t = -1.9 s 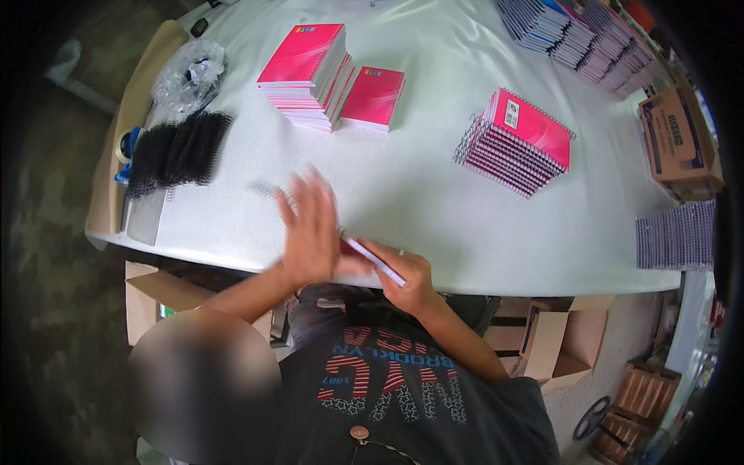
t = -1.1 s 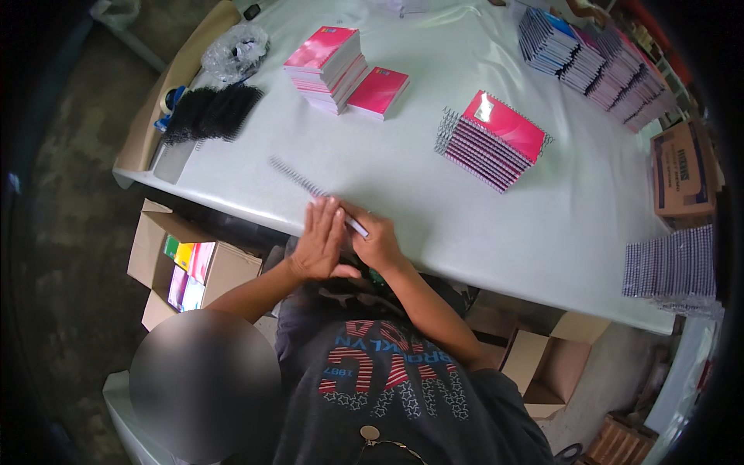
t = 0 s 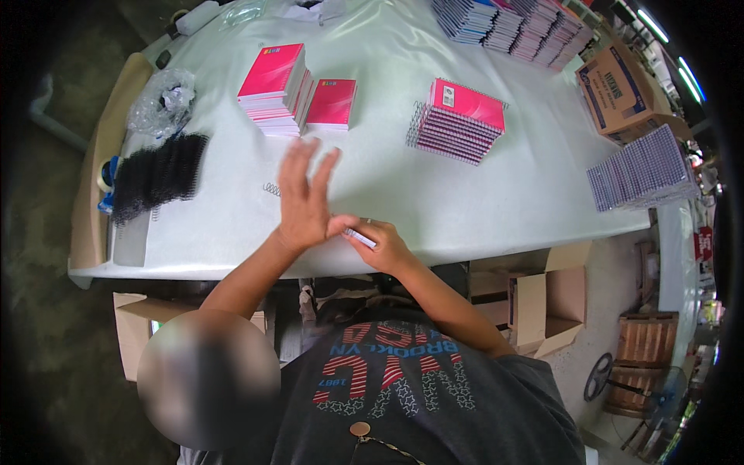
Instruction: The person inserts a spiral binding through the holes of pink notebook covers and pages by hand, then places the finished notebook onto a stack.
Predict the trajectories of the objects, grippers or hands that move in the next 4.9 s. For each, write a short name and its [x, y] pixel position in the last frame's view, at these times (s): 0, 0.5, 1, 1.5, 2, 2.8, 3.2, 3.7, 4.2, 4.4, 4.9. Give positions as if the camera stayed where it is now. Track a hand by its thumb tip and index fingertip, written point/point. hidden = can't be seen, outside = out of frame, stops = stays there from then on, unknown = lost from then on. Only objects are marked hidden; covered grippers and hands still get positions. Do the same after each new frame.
pink notebook: [353, 236] [358, 228] [354, 215] [357, 212] [369, 205] [376, 204] [402, 229] [405, 219] [400, 227] [402, 228] [495, 152]
black spiral coil: [277, 191] [294, 176] [303, 149] [313, 172] [309, 173] [363, 180] [410, 199] [415, 197] [412, 211] [413, 215] [508, 141]
left hand: [354, 220]/[322, 154] [362, 202]/[345, 204] [384, 209]/[374, 160] [356, 221]/[380, 205] [366, 213]/[379, 197] [385, 216]/[401, 179] [389, 197]/[395, 197] [396, 196]/[402, 190] [391, 212]/[391, 205] [391, 216]/[390, 207] [463, 150]/[459, 91]
right hand: [345, 237]/[337, 217] [349, 237]/[348, 217] [347, 238]/[342, 216] [348, 226]/[346, 209] [350, 214]/[347, 199] [371, 218]/[371, 190] [418, 225]/[422, 190] [407, 205]/[410, 196] [401, 221]/[408, 213] [401, 225]/[409, 217] [495, 145]/[496, 130]

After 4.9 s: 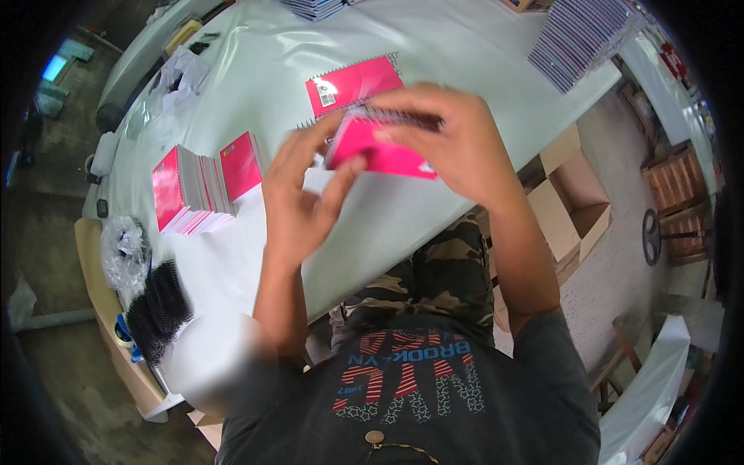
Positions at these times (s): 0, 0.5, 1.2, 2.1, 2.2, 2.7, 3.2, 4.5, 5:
pink notebook: [381, 145] [351, 78] stops
black spiral coil: [393, 116] [350, 59] [343, 61] stops
pink notebook: [241, 165] [241, 165] [233, 163] [335, 241] [334, 232] [333, 228] [337, 217] [337, 224] [338, 224]
black spiral coil: hidden hidden hidden hidden hidden hidden [155, 261] [287, 228] [294, 225]
bunch of black spiral coils: [171, 293] [171, 293] [171, 293] [171, 293] [171, 293] [197, 264] [190, 271] stops
left hand: [356, 159]/[307, 102] [311, 96]/[298, 97] [255, 186]/[245, 167] [294, 260]/[287, 240] [238, 261]/[226, 247] [211, 261]/[191, 259] [173, 259]/[171, 256] [296, 232]/[286, 213] [302, 230]/[294, 217]
right hand: [385, 129]/[376, 111] [391, 70]/[393, 62] [421, 129]/[420, 118] [349, 240]/[329, 227] [352, 232]/[335, 221] [351, 226]/[341, 216] [355, 218]/[341, 204] [351, 225]/[336, 213] [350, 228]/[334, 216]

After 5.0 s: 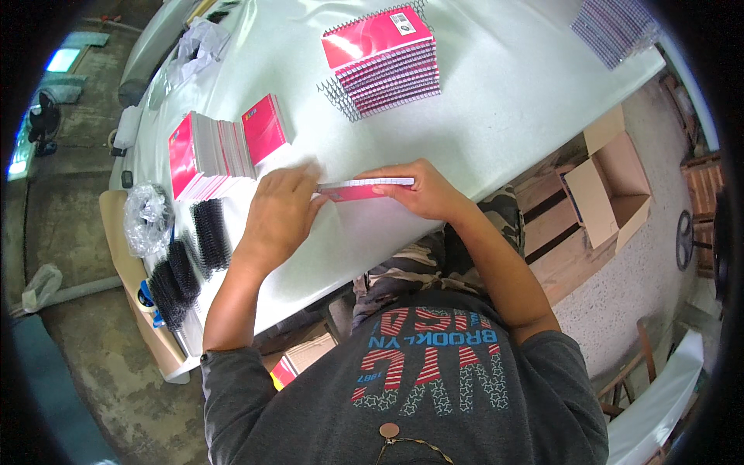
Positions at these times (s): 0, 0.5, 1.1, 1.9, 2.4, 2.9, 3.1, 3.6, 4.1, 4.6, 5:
pink notebook: [364, 188] [365, 191] [365, 231] [379, 223] [386, 243] [389, 203] [447, 187] [398, 252] [411, 236] [403, 248] [412, 238]
black spiral coil: [316, 187] [319, 191] [322, 220] [316, 199] [308, 216] [373, 181] [438, 156] [389, 217] [417, 212] [414, 230] [417, 223]
left hand: [325, 193]/[316, 179] [327, 202]/[317, 187] [387, 256]/[322, 199] [410, 298]/[363, 231] [411, 261]/[340, 202] [424, 271]/[371, 204] [384, 236]/[381, 202] [368, 213]/[368, 201] [387, 217]/[391, 202] [390, 237]/[389, 224] [399, 234]/[396, 223]
right hand: [378, 193]/[361, 180] [377, 193]/[361, 183] [381, 230]/[361, 216] [396, 231]/[378, 208] [383, 251]/[369, 224] [388, 240]/[392, 174] [372, 260]/[380, 179] [394, 225]/[399, 216] [412, 220]/[409, 205] [407, 238]/[405, 222] [407, 232]/[405, 209]

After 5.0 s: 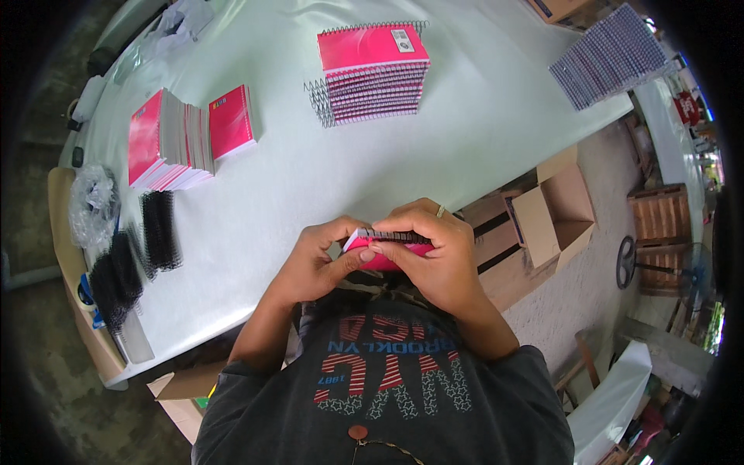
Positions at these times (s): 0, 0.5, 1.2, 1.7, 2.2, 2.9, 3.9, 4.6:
pink notebook: [386, 251] [413, 16] [370, 47] stops
black spiral coil: [393, 236] [442, 50] [368, 27] stops
pink notebook: [231, 121] [231, 121] [231, 121] [231, 121] [315, 180] [342, 211] [350, 207] [343, 204]
left hand: [368, 245]/[365, 234] [376, 8]/outside [319, 50]/[318, 64] [273, 92]/[263, 77] [329, 217]/[325, 196] [318, 219]/[303, 204] [179, 215]/[171, 223] [268, 211]/[274, 225]
right hand: [380, 244]/[382, 221] [454, 12]/outside [415, 43]/[418, 34] [437, 68]/[457, 50] [341, 194]/[336, 174] [349, 216]/[347, 199] [359, 211]/[346, 199] [356, 210]/[343, 194]

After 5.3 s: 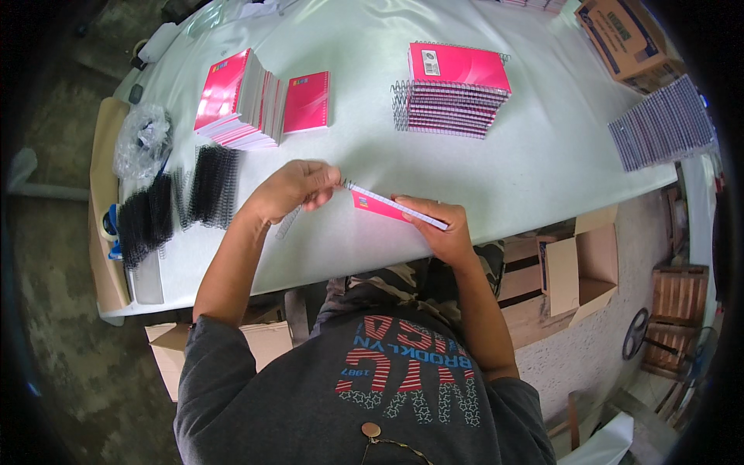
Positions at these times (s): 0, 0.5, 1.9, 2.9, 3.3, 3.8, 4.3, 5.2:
pink notebook: [395, 208] [391, 209] [342, 246] [390, 251] [395, 245] [384, 218] [420, 241] [416, 256]
black spiral coil: [305, 202] [343, 187] [285, 198] [331, 211] [343, 203] [374, 203] [423, 220] [426, 243]
left hand: [339, 178]/[329, 193] [349, 191]/[353, 173] [333, 238]/[287, 197] [377, 289]/[358, 238] [394, 285]/[376, 212] [418, 298]/[400, 219] [402, 232]/[414, 220] [395, 243]/[401, 233]
right hand: [409, 217]/[399, 200] [404, 218]/[394, 200] [359, 257]/[347, 230] [375, 269]/[382, 237] [390, 252]/[388, 227] [387, 257]/[390, 227] [424, 239]/[428, 202] [409, 249]/[415, 235]

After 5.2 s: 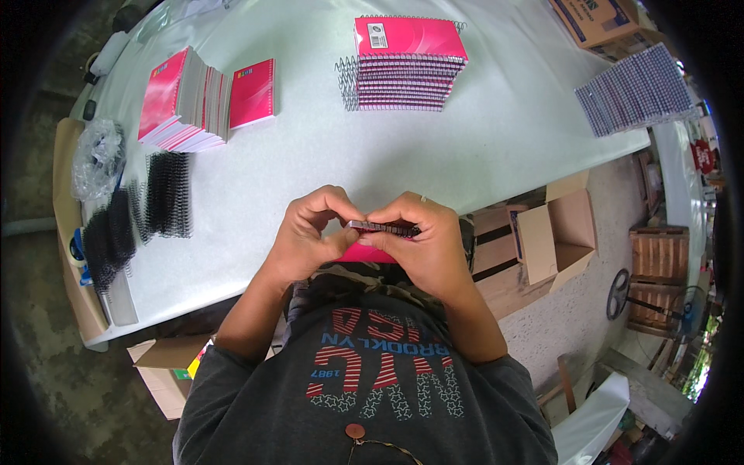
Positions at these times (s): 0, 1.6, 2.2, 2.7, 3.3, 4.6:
pink notebook: [374, 244] [411, 33] stops
black spiral coil: [384, 229] [416, 13] stops
pink notebook: [252, 93] [252, 93] [256, 96] [253, 88] [323, 202] [344, 178]
left hand: [353, 231]/[357, 220] [364, 33]/[356, 35] [264, 131]/[261, 113] [274, 111]/[265, 98] [283, 200]/[266, 161] [227, 164]/[231, 156]
right hand: [368, 235]/[372, 221] [443, 43]/[457, 46] [405, 143]/[400, 131] [348, 178]/[345, 162] [343, 200]/[338, 183] [359, 186]/[350, 166]

